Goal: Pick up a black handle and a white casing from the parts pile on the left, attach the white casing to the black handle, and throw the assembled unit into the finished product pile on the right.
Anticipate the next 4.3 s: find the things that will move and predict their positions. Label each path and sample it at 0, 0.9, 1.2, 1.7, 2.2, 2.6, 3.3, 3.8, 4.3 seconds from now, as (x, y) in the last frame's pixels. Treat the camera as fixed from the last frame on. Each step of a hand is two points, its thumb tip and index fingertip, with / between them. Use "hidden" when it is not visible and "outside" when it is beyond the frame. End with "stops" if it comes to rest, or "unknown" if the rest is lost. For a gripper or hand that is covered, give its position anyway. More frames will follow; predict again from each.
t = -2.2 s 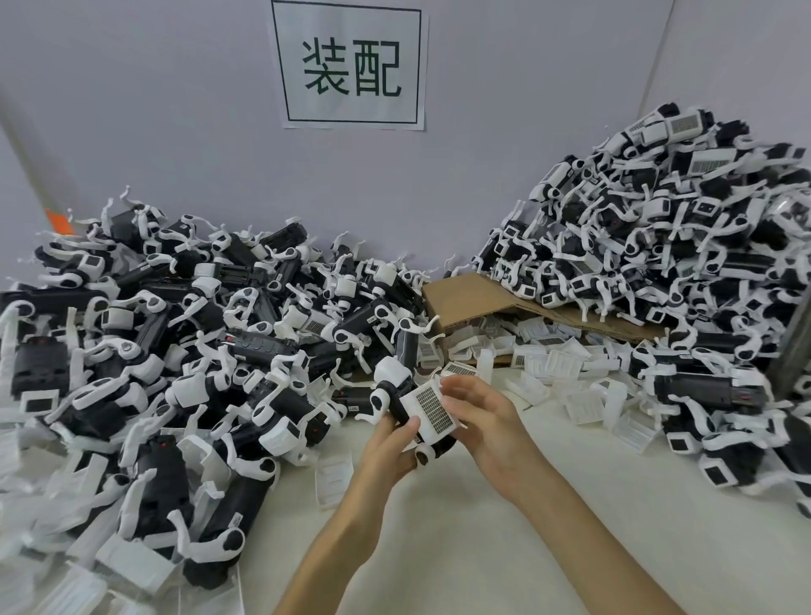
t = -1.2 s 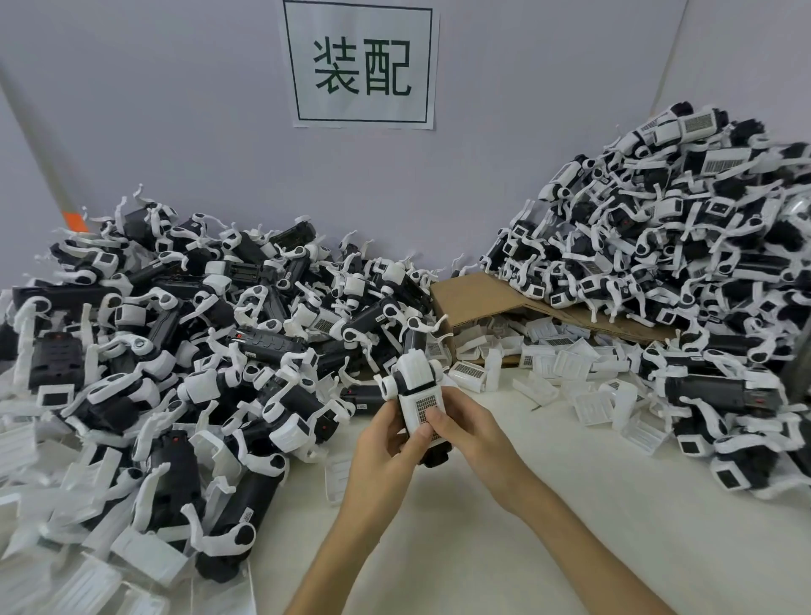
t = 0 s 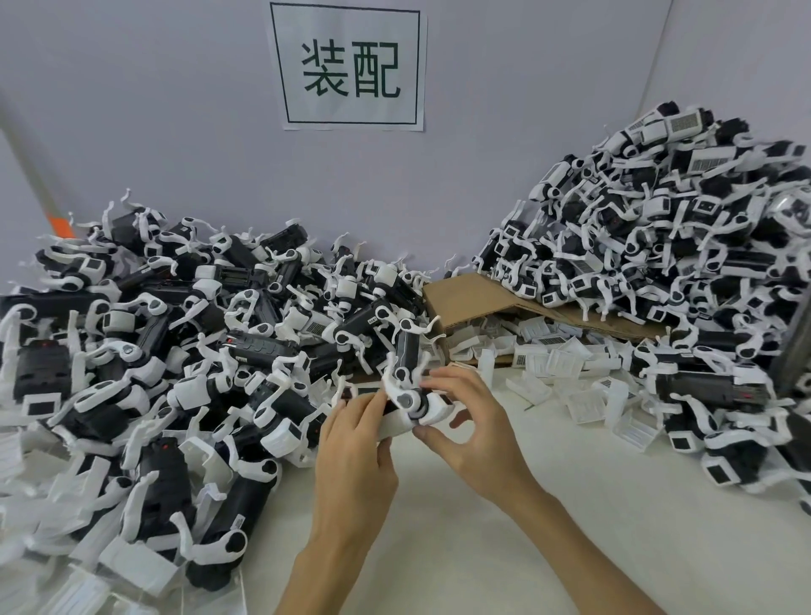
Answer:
black handle with white arms: (395, 411) (505, 177) (667, 8) hidden hidden hidden hidden hidden hidden
white grille casing: (394, 424) (513, 172) outside hidden hidden hidden hidden hidden hidden
black handle with white arms: (408, 349) (408, 349) (408, 349) (408, 349) (389, 348) (438, 363) (400, 407) (395, 403) (411, 411)
white grille casing: hidden hidden hidden hidden hidden hidden hidden (462, 402) (430, 413)
left hand: (381, 445)/(390, 395) (413, 428)/(409, 421) (399, 440)/(409, 431) (390, 426)/(401, 420) (392, 426)/(403, 424) (405, 433)/(422, 433) (389, 408)/(416, 412) (398, 405)/(407, 402) (383, 392)/(416, 402)
right hand: (414, 425)/(419, 382) (531, 183)/(515, 195) (592, 72)/(603, 57) (379, 363)/(382, 304) (379, 347)/(384, 309) (435, 346)/(424, 321) (450, 403)/(445, 382) (462, 388)/(453, 382) (433, 383)/(405, 396)

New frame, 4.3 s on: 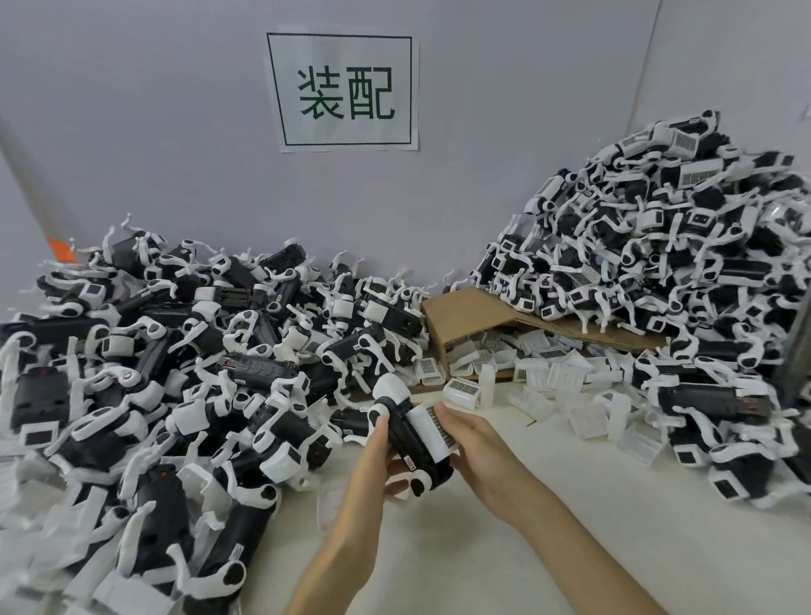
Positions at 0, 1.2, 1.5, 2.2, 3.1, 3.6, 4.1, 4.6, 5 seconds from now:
black handle with white arms: (409, 436) (406, 439) (411, 441) (399, 441) (399, 455) (416, 450) (472, 331) (752, 53) hidden
white grille casing: (431, 432) (422, 428) (425, 430) (401, 434) (402, 458) (417, 454) (462, 338) hidden hidden
left hand: (383, 413)/(416, 422) (395, 427)/(422, 428) (402, 424)/(431, 431) (424, 435)/(419, 416) (424, 470)/(408, 453) (410, 440)/(408, 423) (328, 418)/(366, 426) (342, 425)/(379, 426) (345, 425)/(379, 432)
right hand: (433, 402)/(405, 416) (411, 417)/(422, 420) (417, 412)/(424, 417) (408, 430)/(395, 415) (418, 425)/(420, 394) (429, 415)/(419, 413) (478, 307)/(463, 313) (469, 267)/(463, 252) (372, 437)/(386, 396)

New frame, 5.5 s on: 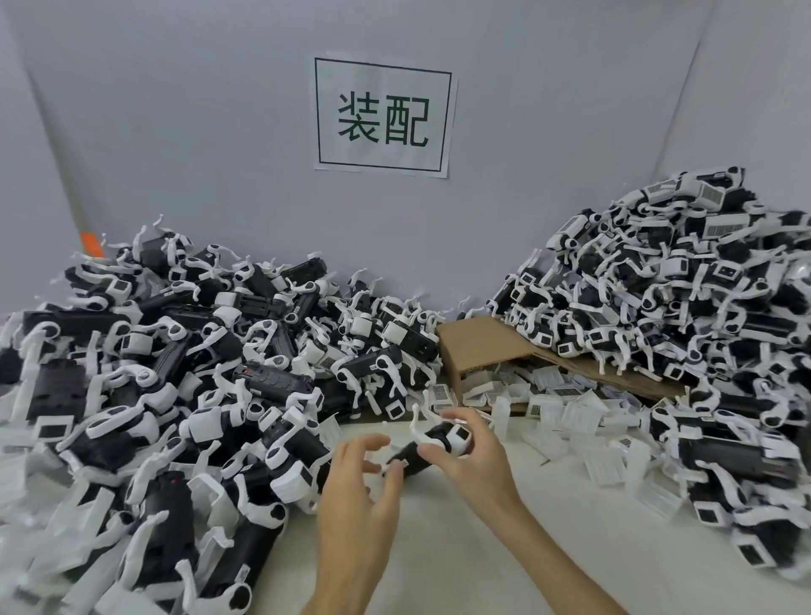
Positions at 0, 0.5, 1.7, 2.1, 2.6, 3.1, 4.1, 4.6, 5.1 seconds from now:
black handle with white arms: (426, 450) (404, 465) (427, 480) (431, 475) (436, 479) (440, 488) (442, 492) (435, 490) (438, 498)
white grille casing: hidden hidden (495, 446) (462, 447) (420, 470) (417, 469) (412, 477) (404, 476) (408, 486)
left hand: (396, 461)/(397, 445) (406, 462)/(398, 464) (385, 441)/(408, 454) (369, 433)/(411, 441) (383, 440)/(419, 446) (443, 481)/(437, 460) (428, 475)/(429, 458) (417, 458)/(424, 456) (423, 464)/(422, 461)
right hand: (419, 447)/(436, 415) (448, 437)/(454, 405) (511, 427)/(494, 428) (467, 438)/(453, 416) (426, 452)/(422, 454) (425, 448)/(419, 445) (421, 467)/(400, 465) (401, 488)/(398, 450) (433, 471)/(417, 436)

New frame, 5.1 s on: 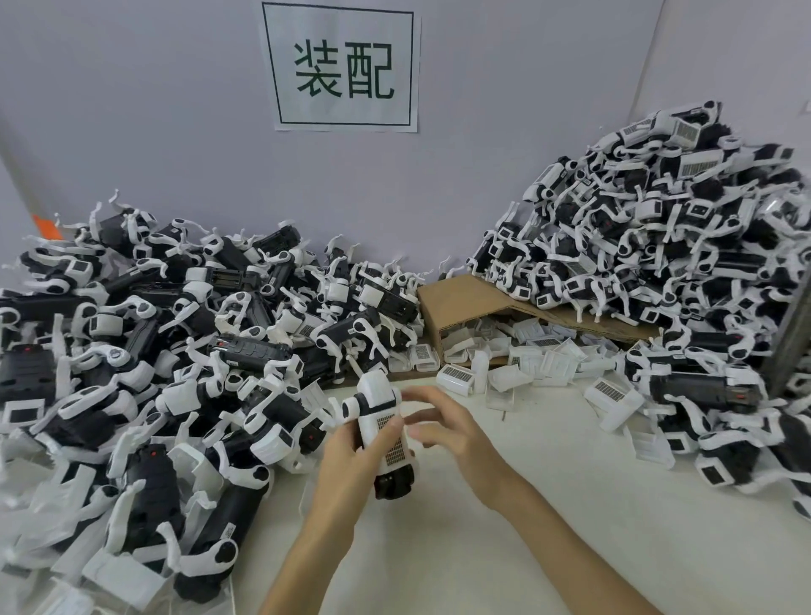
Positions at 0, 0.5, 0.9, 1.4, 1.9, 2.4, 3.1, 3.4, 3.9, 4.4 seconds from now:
black handle with white arms: (384, 435) (462, 500) (623, 8) hidden hidden hidden hidden hidden hidden hidden
white grille casing: (387, 439) (462, 500) (629, 0) hidden hidden hidden hidden hidden hidden hidden
black handle with white arms: (283, 416) (283, 416) (283, 416) (283, 416) (278, 414) (409, 383) (394, 411) (392, 416) (389, 429) (391, 430)
left hand: (399, 417)/(400, 415) (338, 397)/(375, 439) (371, 403)/(402, 441) (367, 406)/(398, 440) (300, 400)/(337, 434) (326, 404)/(356, 431) (384, 414)/(398, 412) (370, 409)/(387, 412) (372, 410)/(394, 419) (376, 413)/(394, 419)
right hand: (408, 422)/(393, 392) (448, 443)/(423, 439) (641, 55)/(622, 88) (402, 340)/(407, 317) (301, 417)/(297, 397) (402, 402)/(400, 388) (394, 428)/(383, 407) (409, 412)/(385, 404) (495, 416)/(491, 383) (472, 416)/(483, 412)

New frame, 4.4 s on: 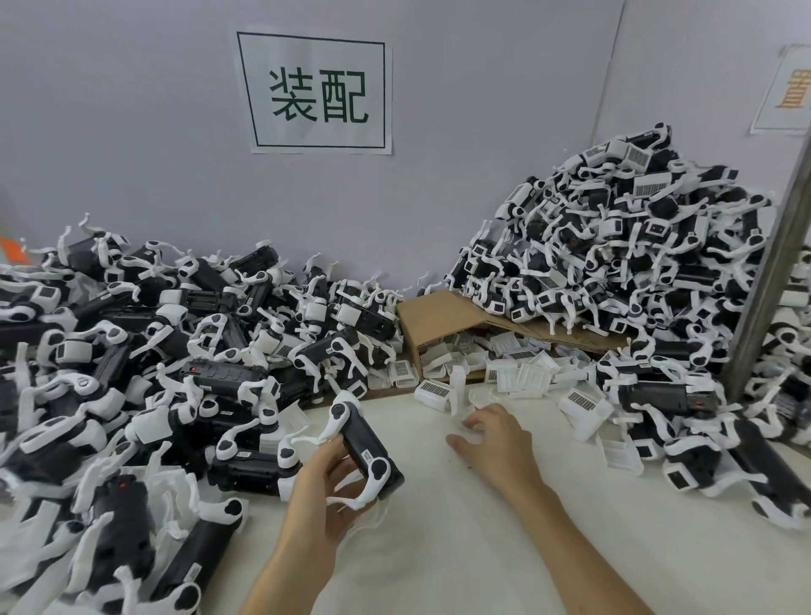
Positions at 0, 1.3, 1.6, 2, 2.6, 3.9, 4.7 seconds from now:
black handle with white arms: (366, 450) (365, 452) (375, 447) (384, 450) (377, 450) (693, 105) hidden
white grille casing: (433, 394) (381, 441) (381, 437) (398, 448) (387, 448) hidden hidden
left hand: (352, 434)/(370, 438) (374, 437)/(384, 437) (389, 443)/(395, 434) (409, 460)/(406, 440) (390, 452)/(398, 436) (332, 425)/(353, 451) (336, 439)/(361, 457)
right hand: (449, 432)/(460, 427) (392, 429)/(389, 454) (390, 421)/(364, 435) (390, 413)/(355, 431) (382, 427)/(366, 438) (511, 205)/(500, 210) (336, 373)/(344, 313)

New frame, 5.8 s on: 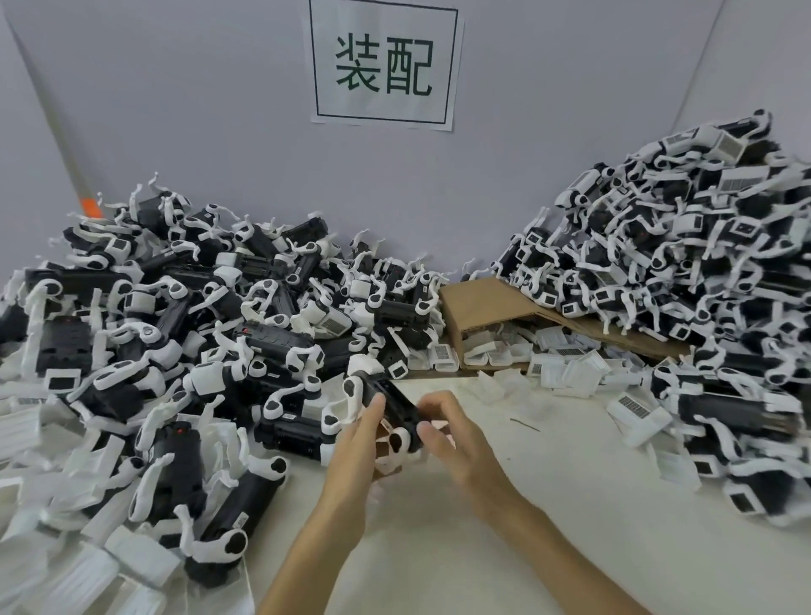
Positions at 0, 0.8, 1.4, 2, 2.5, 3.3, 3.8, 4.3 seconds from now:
black handle with white arms: (387, 402) (376, 406) (410, 411) (411, 416) (410, 411) (417, 412) stops
white grille casing: hidden (455, 422) (450, 409) (439, 405) (431, 411) (423, 407) (420, 412) (416, 411)
left hand: (384, 396)/(412, 414) (371, 392)/(390, 418) (412, 404)/(425, 411) (417, 408)/(413, 422) (413, 403)/(405, 409) (408, 406)/(426, 419) (416, 417)/(428, 397) (409, 411)/(430, 400)
right hand: (412, 424)/(411, 417) (440, 421)/(456, 435) (440, 410)/(434, 394) (434, 399)/(425, 400) (434, 419)/(418, 414) (431, 408)/(418, 410) (418, 421)/(402, 407) (414, 419)/(404, 400)

